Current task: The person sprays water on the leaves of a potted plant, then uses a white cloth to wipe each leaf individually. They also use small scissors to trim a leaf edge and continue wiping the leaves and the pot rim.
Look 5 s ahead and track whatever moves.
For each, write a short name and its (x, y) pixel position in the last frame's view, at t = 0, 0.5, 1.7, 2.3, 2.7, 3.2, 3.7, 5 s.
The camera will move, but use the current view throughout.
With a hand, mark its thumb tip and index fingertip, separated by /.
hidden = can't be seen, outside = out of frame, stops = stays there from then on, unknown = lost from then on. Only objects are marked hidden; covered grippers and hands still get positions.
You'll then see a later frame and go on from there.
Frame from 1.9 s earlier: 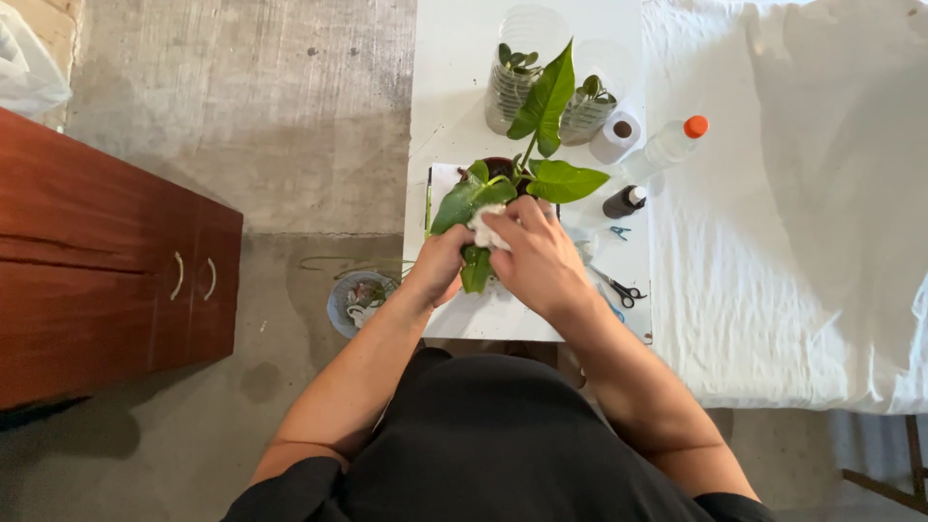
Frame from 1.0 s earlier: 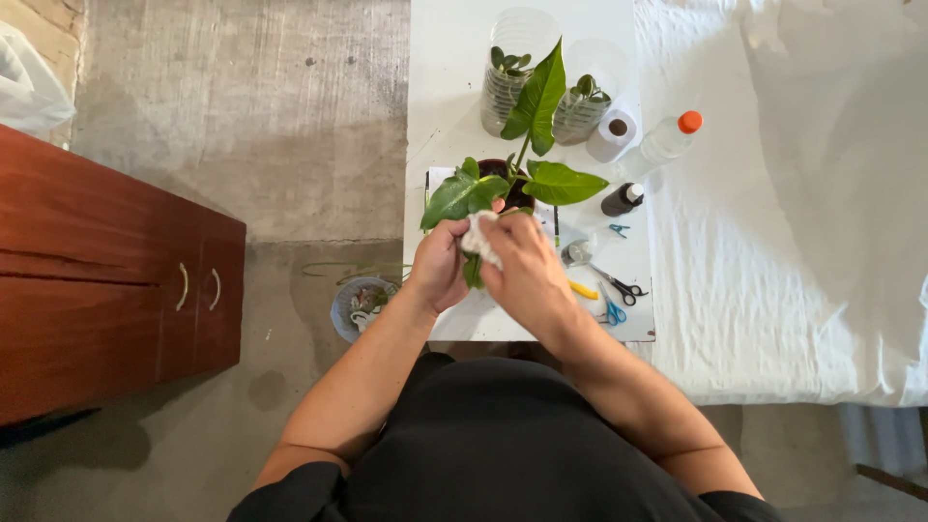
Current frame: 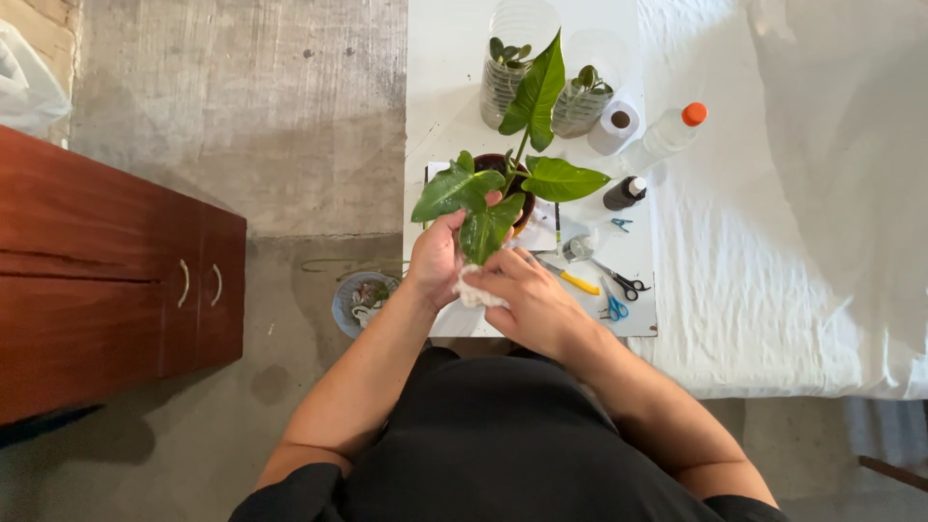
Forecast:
crumpled white cloth: (477, 289) (477, 210) (520, 227) (510, 209) (491, 207) (483, 261) (476, 257) (515, 261)
left hand: (466, 213)/(495, 209) (458, 213)/(484, 204) (460, 210)/(487, 195) (456, 208)/(482, 201) (445, 210)/(474, 208) (417, 194)/(496, 195) (416, 195)/(501, 192) (462, 185)/(463, 189)
right hand: (491, 305)/(467, 279) (489, 235)/(472, 202) (537, 246)/(517, 217) (525, 226)/(510, 203) (503, 223)/(490, 198) (493, 280)/(474, 252) (486, 279)/(475, 248) (515, 257)/(511, 246)

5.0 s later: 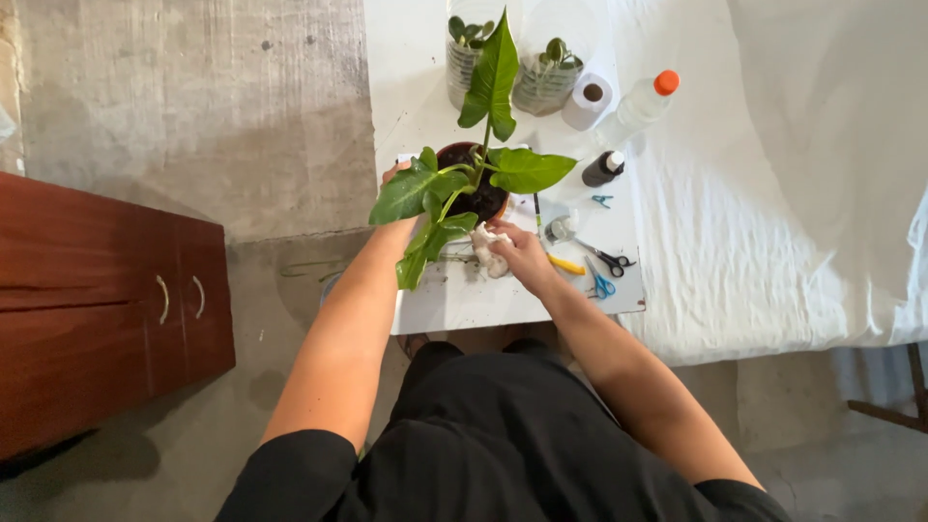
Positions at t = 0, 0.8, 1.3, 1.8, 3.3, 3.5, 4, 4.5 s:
crumpled white cloth: (490, 249) (593, 210) (479, 194) (499, 184) (477, 170) (463, 196) (482, 168) (454, 263)
left hand: (434, 173)/(435, 177) (434, 213)/(440, 224) (397, 181)/(470, 158) (386, 188)/(470, 172) (383, 190)/(463, 174) (380, 187)/(469, 160) stops
right hand: (489, 246)/(484, 235) (597, 210)/(602, 195) (502, 200)/(454, 194) (520, 190)/(490, 183) (499, 193)/(474, 167) (479, 219)/(457, 195) (494, 194)/(482, 128) (471, 282)/(447, 254)

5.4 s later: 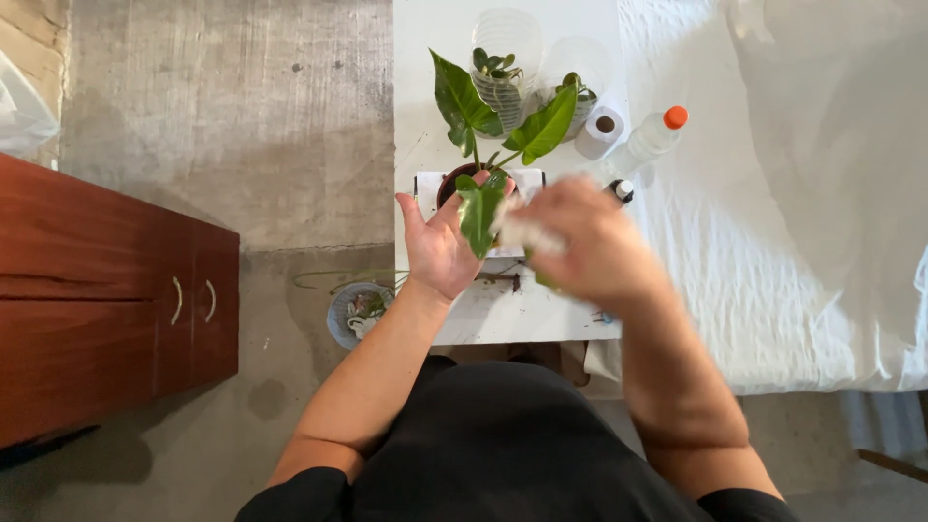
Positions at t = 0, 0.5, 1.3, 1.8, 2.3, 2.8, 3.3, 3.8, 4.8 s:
crumpled white cloth: (522, 229) (514, 181) (494, 183) (479, 283) (539, 229) (618, 286) (511, 288) (476, 288) (527, 215)
left hand: (398, 196)/(486, 172) (399, 195)/(489, 175) (404, 189)/(488, 168) (405, 192)/(492, 171) (431, 222)/(507, 226) (425, 214)/(501, 219) (438, 186)/(434, 189) (442, 190)/(438, 202) (417, 159)/(447, 156)
right hand: (532, 243)/(507, 217) (525, 194)/(505, 172) (508, 205)/(495, 169) (490, 301)/(463, 269) (549, 239)/(529, 215) (619, 302)/(601, 278) (505, 277)/(509, 264) (473, 285)/(485, 241) (522, 222)/(524, 196)

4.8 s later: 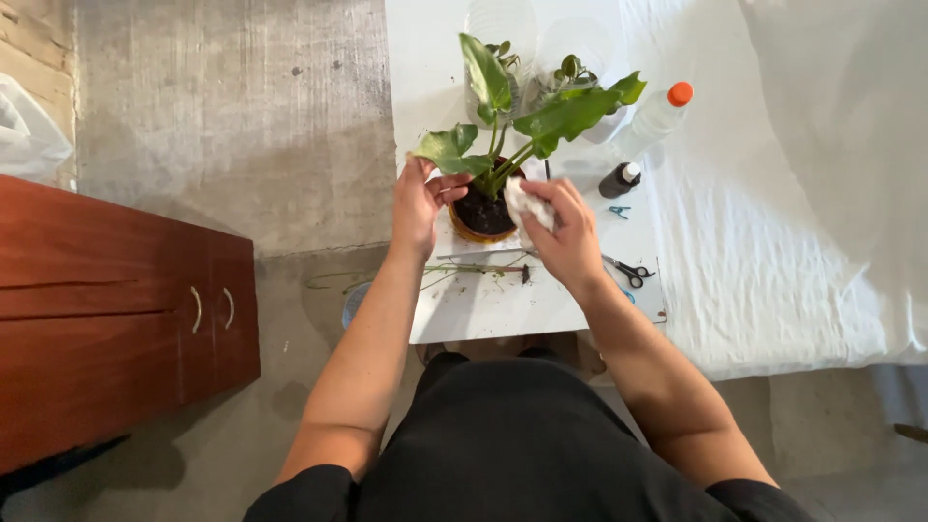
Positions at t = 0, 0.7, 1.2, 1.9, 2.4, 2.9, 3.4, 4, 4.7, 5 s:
crumpled white cloth: (526, 207) (481, 184) (466, 184) (470, 166) (474, 170) (477, 184) (521, 176) (452, 186) (470, 176) (436, 199)
left hand: (412, 158)/(443, 152) (378, 172)/(461, 152) (382, 175)/(466, 153) (379, 177)/(468, 156) (380, 178)/(469, 157) (382, 179)/(465, 154) (373, 174)/(460, 153) (377, 175)/(460, 156) (376, 171)/(467, 150) (380, 167)/(467, 143)
right hand: (522, 215)/(522, 189) (488, 202)/(475, 180) (469, 196)/(464, 164) (474, 181)/(463, 158) (478, 185)/(468, 159) (488, 197)/(467, 187) (528, 197)/(517, 168) (459, 200)/(445, 190) (482, 190)/(478, 153) (448, 216)/(438, 188)

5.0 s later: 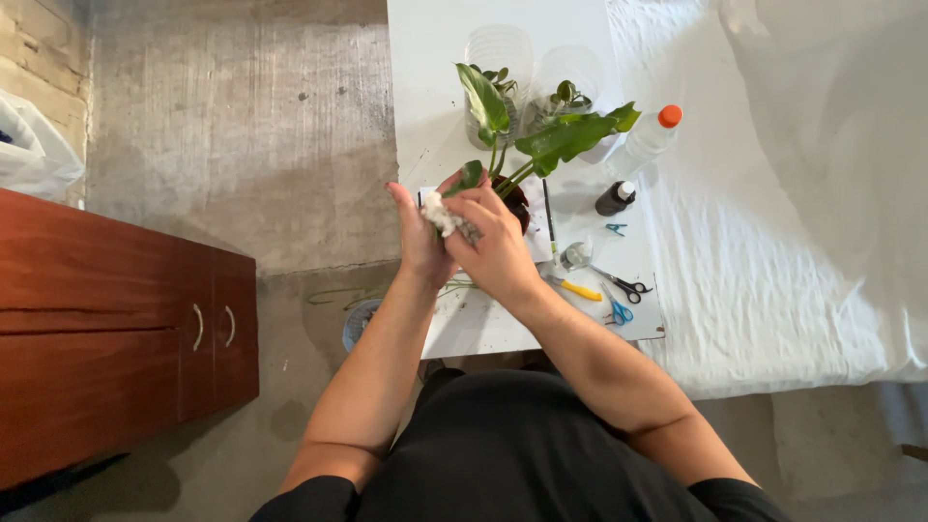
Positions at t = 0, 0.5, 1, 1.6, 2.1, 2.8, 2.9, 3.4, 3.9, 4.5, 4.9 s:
crumpled white cloth: (441, 215) (501, 199) (452, 224) (488, 189) (474, 211) (506, 212) (512, 206) (449, 253) (444, 273) (544, 309) (554, 312)
left hand: (387, 184)/(470, 162) (376, 191)/(461, 170) (379, 199)/(468, 171) (376, 196)/(463, 172) (377, 199)/(463, 174) (370, 195)/(454, 170) (371, 195)/(455, 170) (378, 193)/(465, 170) (371, 189)/(449, 161) (451, 258)/(449, 255) (450, 229)/(448, 229)
right hand: (451, 230)/(442, 203) (509, 207)/(507, 186) (457, 237)/(447, 216) (498, 203)/(488, 183) (487, 215)/(469, 202) (516, 223)/(505, 204) (522, 219)/(510, 196) (469, 268)/(440, 248) (465, 280)/(441, 264) (553, 302)/(548, 286) (553, 315)/(555, 294)

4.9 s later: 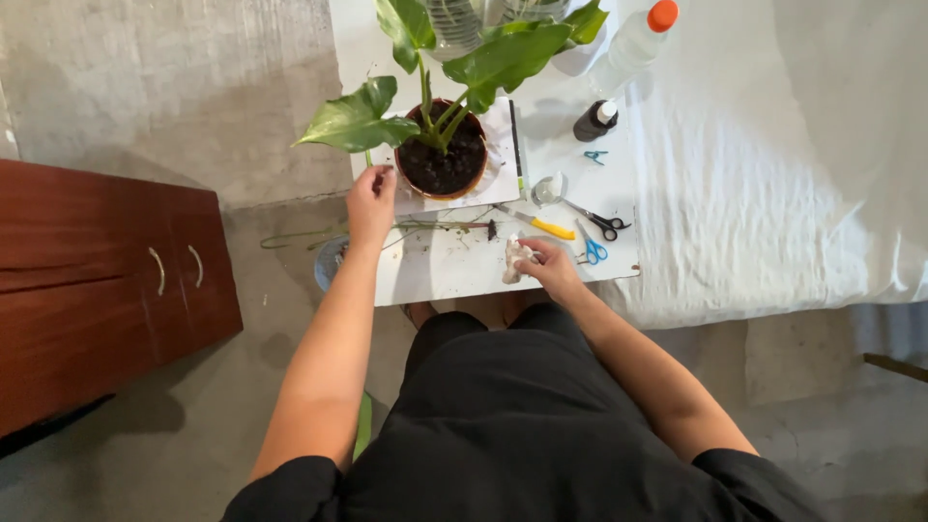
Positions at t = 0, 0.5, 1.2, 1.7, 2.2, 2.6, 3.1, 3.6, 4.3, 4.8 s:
crumpled white cloth: (516, 258) (508, 258) (452, 254) (438, 238) (436, 235) (445, 235) (451, 242) (468, 249) (466, 219) (457, 202)
small clear spray bottle: (548, 190) (548, 190) (550, 191) (516, 224) (478, 248) (492, 242) (557, 171) (551, 176) stops
left hand: (391, 171)/(391, 170) (510, 298)/(478, 234) (464, 267)/(444, 238) (450, 257)/(426, 221) (448, 255)/(426, 218) (456, 252)/(437, 217) (454, 256)/(436, 228) (460, 256)/(450, 232) (387, 178)/(386, 168) (385, 149)/(390, 124)
right hand: (515, 262)/(519, 238) (513, 263)/(513, 242) (530, 207)/(575, 166) (507, 227)/(500, 206) (474, 264)/(474, 244) (489, 258)/(483, 238) (546, 171)/(555, 150) (490, 244)/(480, 218) (465, 223)/(479, 214) (449, 203)/(464, 190)

